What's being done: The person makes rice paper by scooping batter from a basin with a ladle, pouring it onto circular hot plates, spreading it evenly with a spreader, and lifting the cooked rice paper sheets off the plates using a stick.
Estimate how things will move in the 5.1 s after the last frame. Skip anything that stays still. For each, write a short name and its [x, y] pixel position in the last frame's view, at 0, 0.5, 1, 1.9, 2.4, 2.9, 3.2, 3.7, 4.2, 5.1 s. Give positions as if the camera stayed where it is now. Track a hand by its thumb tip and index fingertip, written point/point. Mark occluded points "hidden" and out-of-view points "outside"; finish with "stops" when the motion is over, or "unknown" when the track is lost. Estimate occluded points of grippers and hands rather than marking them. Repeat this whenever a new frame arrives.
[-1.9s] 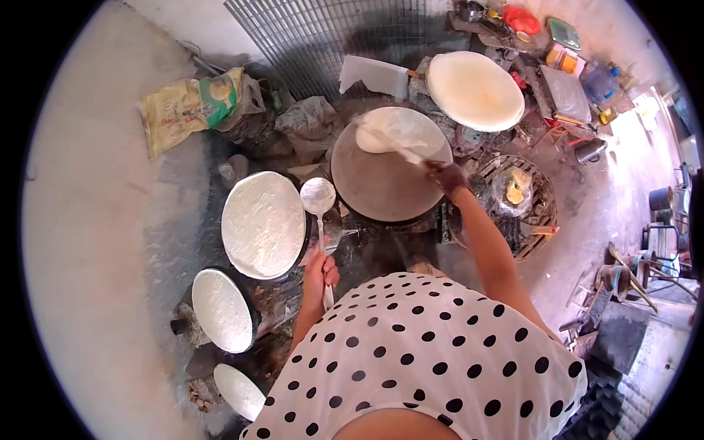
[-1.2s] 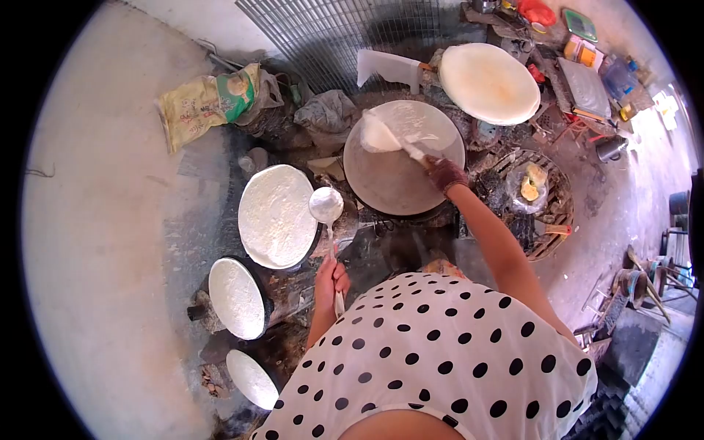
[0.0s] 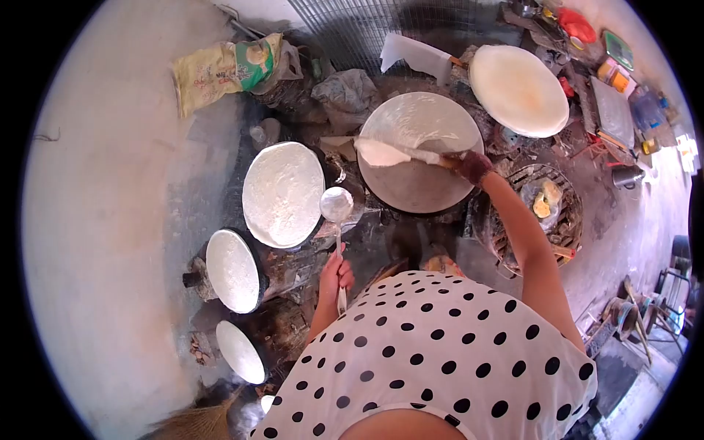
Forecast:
metal ladle: [338, 228] [347, 261] [338, 279] [300, 311] [311, 298] [342, 279] [359, 267] [367, 268] [366, 265] [397, 202]
flat wooden spreader stick: [412, 153] [426, 167] [470, 176] [409, 208] [426, 199] [444, 197] [458, 187] [464, 168] [477, 172] [441, 193]
left hand: [338, 257]/[343, 245] [351, 289]/[355, 279] [341, 304]/[345, 292] [304, 335]/[308, 324] [313, 325]/[319, 313] [342, 309]/[348, 296] [358, 299]/[364, 284] [366, 299]/[372, 284] [366, 299]/[372, 284] [404, 219]/[410, 216]
right hand: [452, 169]/[448, 157] [470, 178]/[456, 167] [485, 207]/[486, 191] [415, 241]/[416, 241] [431, 236]/[434, 234] [459, 228]/[459, 228] [470, 216]/[469, 215] [481, 183]/[478, 182] [470, 204]/[474, 194] [452, 231]/[453, 216]

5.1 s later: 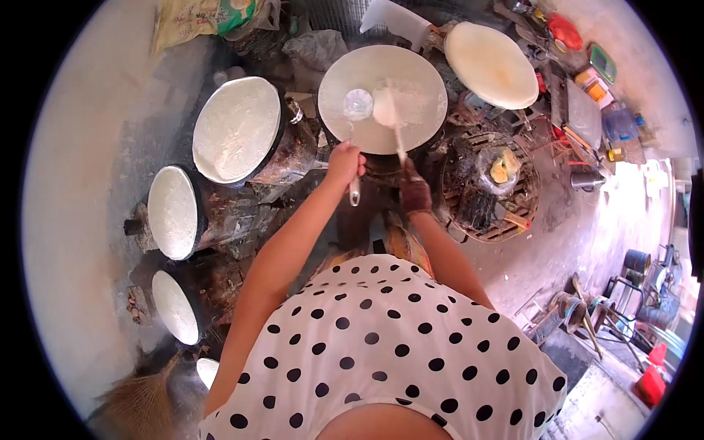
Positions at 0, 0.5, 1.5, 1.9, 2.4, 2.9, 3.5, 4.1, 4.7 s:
metal ladle: [353, 129] [320, 134] [186, 250] [187, 269] [201, 228] [282, 151] [300, 222] [340, 419] [353, 391]
flat wooden spreader stick: [398, 137] [379, 151] [210, 155] [182, 170] [266, 11] [550, 74] [438, 259] [311, 389] [348, 381]
round white rice paper sheet: [236, 130] [236, 130] [236, 130] [233, 130] [265, 69] [490, 37] [486, 61] stops
left hand: [358, 148]/[364, 146] [313, 160]/[322, 150] [197, 277]/[199, 263] [195, 289]/[197, 278] [203, 254]/[208, 241] [275, 188]/[284, 171] [304, 265]/[310, 243] [359, 419]/[352, 414] [363, 388]/[362, 386]
right hand: [406, 177]/[407, 163] [406, 176]/[400, 164] [244, 169]/[247, 161] [198, 169]/[204, 160] [263, 47]/[273, 43] [527, 68]/[524, 74] [519, 101]/[520, 111] [328, 377]/[328, 375] [350, 372]/[344, 372]

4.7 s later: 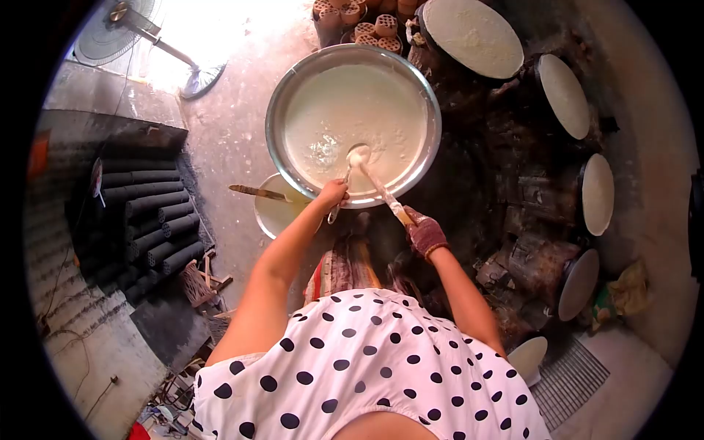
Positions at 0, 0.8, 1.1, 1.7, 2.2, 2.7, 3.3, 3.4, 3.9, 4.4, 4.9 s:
metal ladle: [350, 170] [339, 92] [469, 159] [589, 295] [592, 317] [616, 280] [609, 255] [607, 255] [618, 262] [613, 257] [609, 257]
flat wooden spreader stick: [387, 198] [456, 164] [482, 215] [538, 313] [565, 335] [575, 315] [575, 306] [582, 302] [584, 302] [586, 298] [590, 296]
left hand: [346, 187]/[350, 188] [315, 134]/[333, 118] [435, 201]/[444, 184] [586, 292]/[585, 295] [589, 315]/[590, 314] [607, 278]/[610, 274] [606, 250]/[602, 251] [605, 251]/[601, 253] [615, 254]/[611, 257] [609, 253]/[607, 256] [605, 255]/[603, 256]
right hand: [408, 224]/[406, 209] [462, 213]/[468, 195] [476, 264]/[495, 252] [510, 340]/[514, 343] [546, 348]/[552, 348] [565, 313]/[563, 317] [570, 306]/[564, 307] [574, 303]/[570, 305] [575, 306]/[572, 306] [574, 305]/[575, 306] [577, 309]/[577, 309]

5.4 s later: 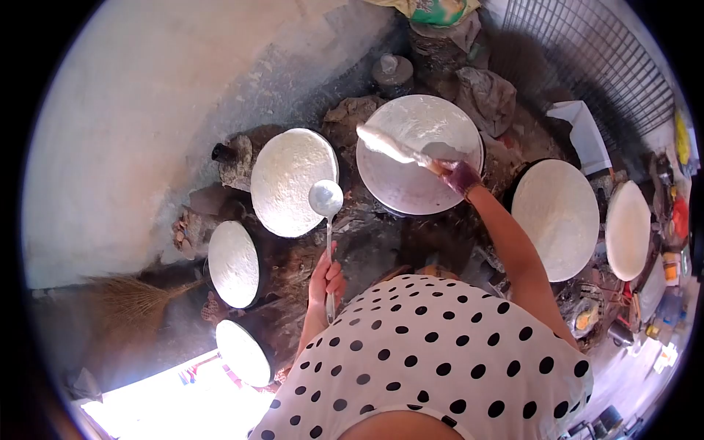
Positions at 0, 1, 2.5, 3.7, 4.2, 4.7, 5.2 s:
metal ladle: [329, 224] [338, 275] [309, 302] [354, 270] [368, 272] [389, 196] [366, 207]
flat wooden spreader stick: [407, 152] [413, 151] [417, 225] [468, 180] [454, 190] [470, 195] [450, 196]
left hand: [328, 259]/[335, 245] [341, 306]/[344, 292] [310, 328]/[316, 317] [350, 305]/[358, 290] [361, 301]/[370, 289] [392, 217]/[398, 213] [361, 237]/[372, 226]
right hand: [440, 176]/[437, 162] [454, 163]/[448, 151] [414, 233]/[413, 241] [466, 199]/[469, 188] [471, 203]/[476, 198] [480, 225]/[482, 214] [458, 217]/[458, 210]

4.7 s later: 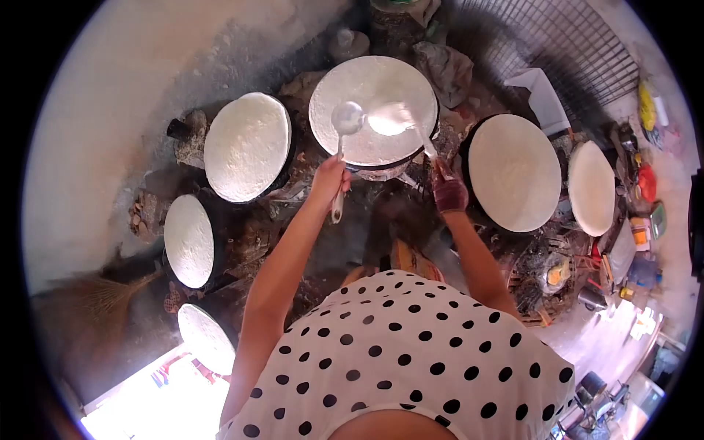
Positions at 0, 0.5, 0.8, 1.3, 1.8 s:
metal ladle: [341, 141] [317, 142] [285, 198] [228, 293] [199, 286]
flat wooden spreader stick: [426, 143] [405, 144] [405, 178] [377, 140] [274, 150]
left hand: [346, 161]/[352, 159] [313, 175]/[324, 163] [271, 240]/[286, 224] [234, 325]/[240, 309] [212, 316]/[211, 303]
right hand: [437, 172]/[439, 161] [414, 165]/[414, 160] [415, 212]/[421, 203] [378, 149]/[389, 140] [280, 179]/[297, 182]

